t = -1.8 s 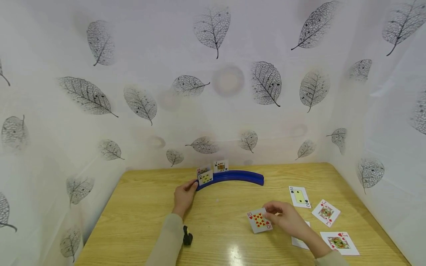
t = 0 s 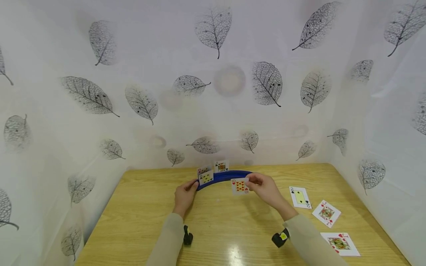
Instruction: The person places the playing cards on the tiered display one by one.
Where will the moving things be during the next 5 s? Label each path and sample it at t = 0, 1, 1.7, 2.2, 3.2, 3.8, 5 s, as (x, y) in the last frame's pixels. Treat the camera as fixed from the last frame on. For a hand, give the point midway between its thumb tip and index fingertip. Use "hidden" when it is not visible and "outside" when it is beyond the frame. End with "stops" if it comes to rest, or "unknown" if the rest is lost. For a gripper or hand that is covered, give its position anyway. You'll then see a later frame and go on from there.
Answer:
ten of hearts playing card: (241, 186) (231, 177) (227, 173) (223, 173) stops
right hand: (245, 182) (235, 174) (231, 171) (228, 170) (227, 170) (228, 171) (259, 170)

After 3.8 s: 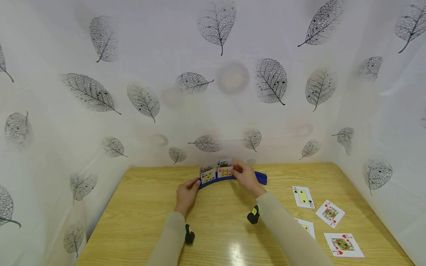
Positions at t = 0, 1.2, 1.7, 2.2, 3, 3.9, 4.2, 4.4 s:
right hand: (230, 169) (262, 169) (288, 175) (302, 184) (304, 191) (303, 190) (305, 188) (305, 186)

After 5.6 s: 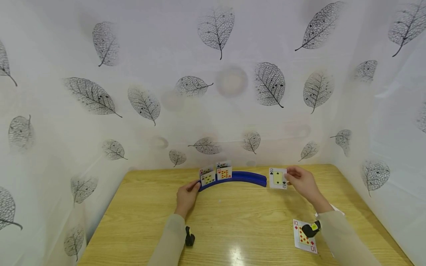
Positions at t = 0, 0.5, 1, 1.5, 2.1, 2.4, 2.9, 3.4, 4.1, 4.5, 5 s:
black two playing card: (278, 178) (268, 174) (259, 170) (252, 167) (245, 164) (243, 165) stops
right hand: (285, 173) (275, 169) (267, 166) (259, 163) (251, 161) (249, 162) (249, 163) (249, 164) (251, 163) (259, 166) (282, 174)

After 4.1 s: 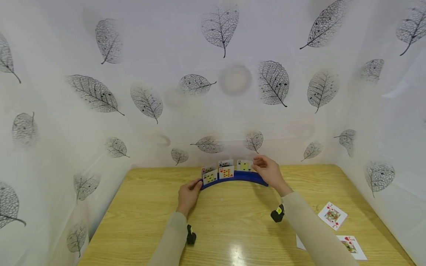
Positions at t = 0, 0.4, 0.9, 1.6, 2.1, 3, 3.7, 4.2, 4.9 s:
jack of diamonds playing card: (332, 216) (332, 216) (332, 216) (332, 216) (332, 216) (332, 216) (331, 216) (328, 214) (319, 208)
right hand: (253, 163) (262, 166) (284, 174) (310, 188) (326, 196) (338, 214) (336, 216) (335, 213) (330, 201)

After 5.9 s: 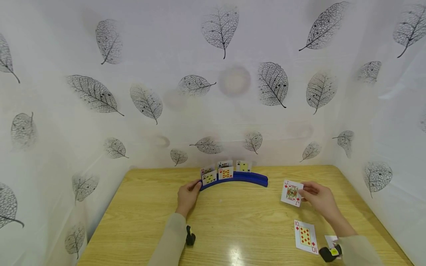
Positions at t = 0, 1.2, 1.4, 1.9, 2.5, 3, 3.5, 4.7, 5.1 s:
jack of diamonds playing card: (292, 193) (266, 182) (263, 181) (258, 177) (249, 173) (246, 172) stops
right hand: (300, 189) (273, 179) (270, 177) (265, 174) (256, 171) (252, 170) (249, 170) stops

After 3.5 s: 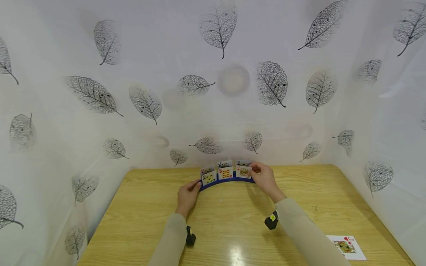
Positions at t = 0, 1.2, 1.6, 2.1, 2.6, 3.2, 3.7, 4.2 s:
right hand: (249, 170) (249, 172) (248, 172) (249, 171) (257, 172) (280, 183) (295, 199) (305, 212)

